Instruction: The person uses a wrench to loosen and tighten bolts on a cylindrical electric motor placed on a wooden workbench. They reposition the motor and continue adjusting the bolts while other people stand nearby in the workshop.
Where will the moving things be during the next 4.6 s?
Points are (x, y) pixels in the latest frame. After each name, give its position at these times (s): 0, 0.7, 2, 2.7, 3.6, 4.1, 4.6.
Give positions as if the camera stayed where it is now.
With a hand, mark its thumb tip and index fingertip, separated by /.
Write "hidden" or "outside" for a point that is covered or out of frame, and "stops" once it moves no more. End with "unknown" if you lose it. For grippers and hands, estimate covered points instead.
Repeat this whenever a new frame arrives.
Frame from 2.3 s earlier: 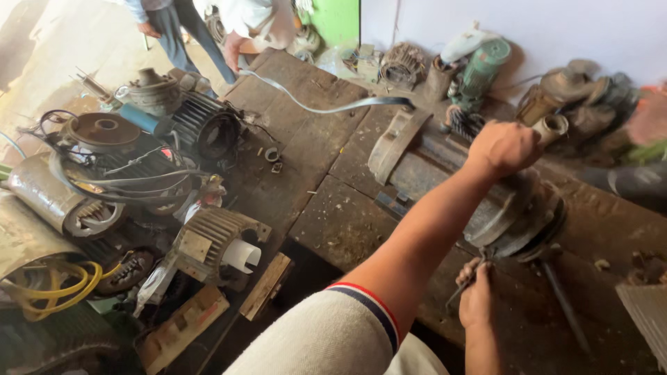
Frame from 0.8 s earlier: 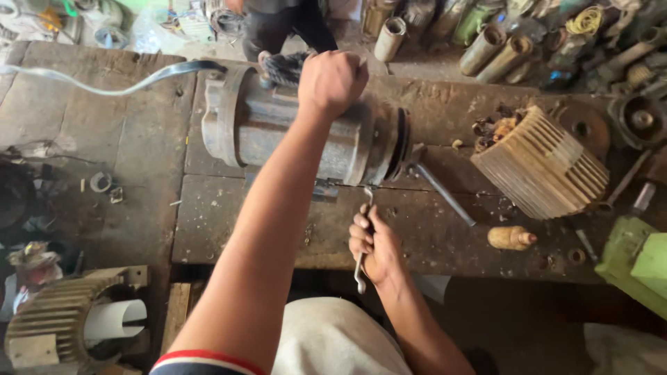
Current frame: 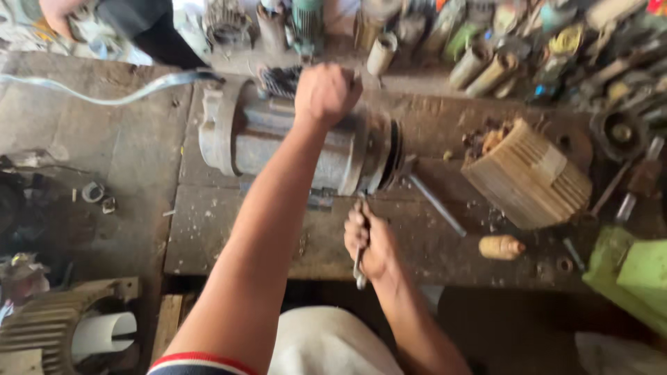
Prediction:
metal ring wrench: (361, 240) (372, 210) (349, 228) (349, 222) (352, 229) (345, 229) (366, 226)
right hand: (367, 199)/(362, 205) (372, 191)/(364, 195) (357, 211)/(342, 216) (352, 211)/(341, 217) (359, 212)/(350, 228) (352, 228)/(334, 239) (378, 216)/(369, 227)

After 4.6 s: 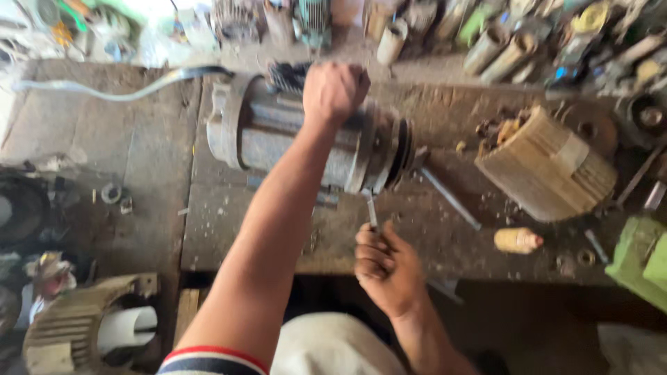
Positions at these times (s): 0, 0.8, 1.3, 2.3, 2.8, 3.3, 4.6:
metal ring wrench: (375, 231) (356, 230) (360, 230) (360, 238) (367, 229) (357, 222) (355, 231)
right hand: (387, 220)/(378, 233) (359, 242)/(350, 258) (374, 232)/(359, 237) (367, 253)/(355, 276) (371, 238)/(363, 259) (359, 228)/(351, 249) (356, 247)/(361, 266)

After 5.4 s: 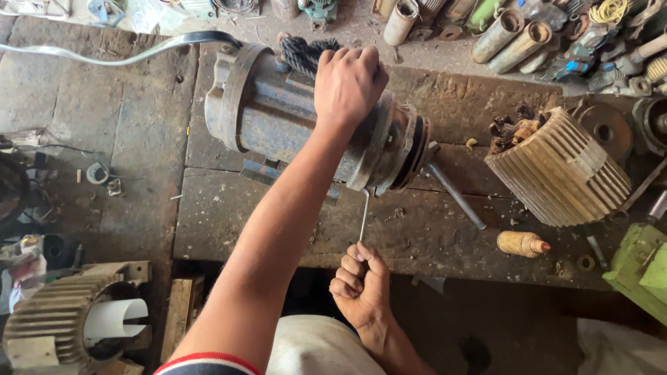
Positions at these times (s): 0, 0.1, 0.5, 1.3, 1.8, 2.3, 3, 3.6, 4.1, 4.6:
grey cylindrical electric motor: (315, 121) (314, 121) (316, 121) (313, 117) (313, 118) (312, 121) (314, 122) (306, 155) (303, 157) (304, 161)
metal ring wrench: (362, 232) (361, 232) (361, 233) (368, 228) (357, 228) (358, 233) (355, 236) (438, 193) (400, 241) (444, 165)
left hand: (380, 65)/(369, 67) (379, 66)/(368, 69) (381, 72)/(370, 72) (380, 56)/(371, 59) (379, 57)/(370, 59) (377, 62)/(367, 64) (378, 77)/(367, 77) (370, 141)/(356, 136) (368, 139)/(356, 134) (368, 145)/(355, 141)
right hand: (362, 243)/(365, 264) (362, 243)/(365, 264) (360, 241)/(364, 263) (374, 238)/(364, 263) (364, 229)/(352, 258) (363, 242)/(361, 263) (363, 241)/(356, 268) (427, 209)/(430, 199) (386, 230)/(412, 218) (456, 193)/(465, 177)

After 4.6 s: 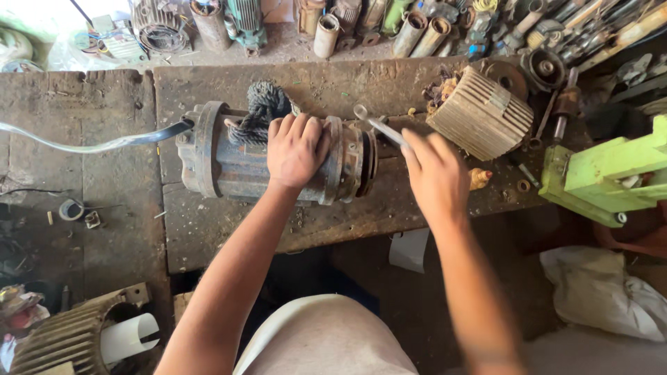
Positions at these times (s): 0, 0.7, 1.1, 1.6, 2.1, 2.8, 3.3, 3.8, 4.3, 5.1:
grey cylindrical electric motor: (276, 156) (290, 153) (290, 155) (279, 147) (284, 148) (284, 154) (283, 152) (273, 143) (286, 146) (290, 154)
metal ring wrench: (392, 133) (369, 107) (364, 90) (361, 90) (357, 99) (378, 96) (373, 89) (363, 89) (362, 93) (370, 89)
right hand: (407, 154)/(410, 139) (375, 88)/(375, 87) (374, 95)/(377, 67) (368, 75)/(368, 68) (365, 95)/(347, 95) (369, 112)/(372, 103) (377, 92)/(396, 64) (368, 92)/(383, 56) (370, 88)/(359, 82) (376, 76)/(376, 75)

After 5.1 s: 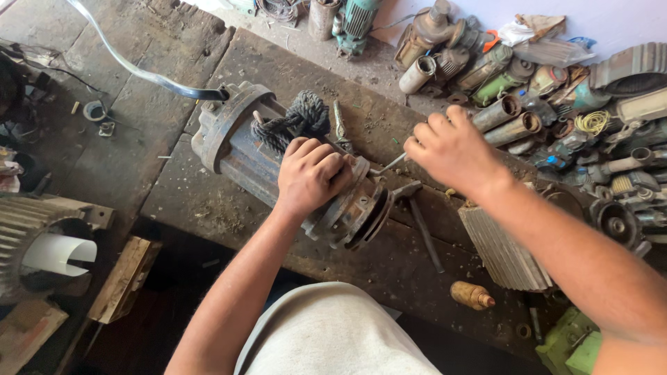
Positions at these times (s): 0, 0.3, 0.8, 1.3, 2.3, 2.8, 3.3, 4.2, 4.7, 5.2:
grey cylindrical electric motor: (291, 169) (290, 164) (290, 160) (282, 151) (290, 164) (292, 170) stops
metal ring wrench: (409, 153) (408, 149) (408, 144) (402, 143) (448, 175) (324, 269) (314, 258) (312, 262) (318, 261) (330, 320)
left hand: (349, 159)/(334, 168) (350, 160)/(334, 167) (349, 159)/(336, 163) (344, 156)/(330, 163) (350, 162)/(338, 164) (355, 166)/(341, 165) (352, 163)/(339, 163) (353, 169)/(335, 170) (353, 176)/(341, 171) (334, 225)/(363, 198)
right hand: (422, 144)/(422, 143) (422, 141)/(417, 141) (399, 153)/(429, 131) (388, 153)/(423, 132) (458, 192)/(458, 176) (324, 268)/(332, 251) (308, 262)/(322, 246) (304, 268)/(318, 252) (309, 269)/(310, 257) (323, 328)/(318, 317)

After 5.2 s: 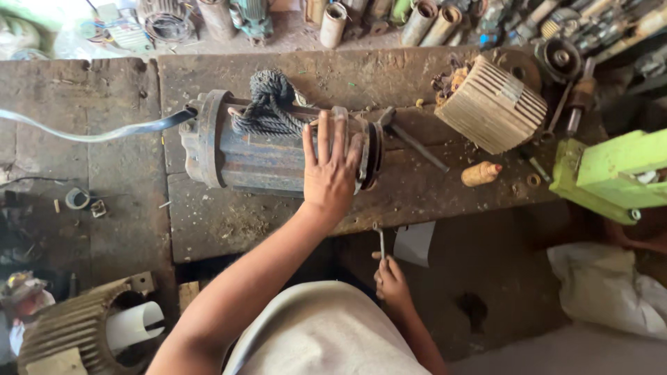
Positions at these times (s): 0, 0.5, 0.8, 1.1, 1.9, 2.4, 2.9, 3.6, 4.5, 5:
grey cylindrical electric motor: (281, 146) (294, 142) (291, 135) (291, 131) (284, 141) (306, 143) (297, 148) (290, 145) stops
metal ring wrench: (382, 252) (414, 198) (393, 183) (394, 173) (396, 147) (419, 174) (373, 201) (373, 225) (366, 232) (405, 145)
left hand: (345, 167)/(355, 131) (347, 156)/(353, 133) (340, 162)/(347, 135) (348, 166)/(350, 148) (344, 163)/(339, 152) (342, 183)/(338, 171) (340, 185)/(340, 164) (333, 176)/(343, 150) stops
right hand: (381, 261)/(372, 257) (416, 209)/(406, 203) (401, 191)/(393, 190) (403, 181)/(394, 180) (401, 155)/(396, 147) (427, 188)/(416, 175) (372, 220)/(371, 189) (374, 206)/(366, 185) (358, 201)/(360, 193) (383, 148)/(384, 154)

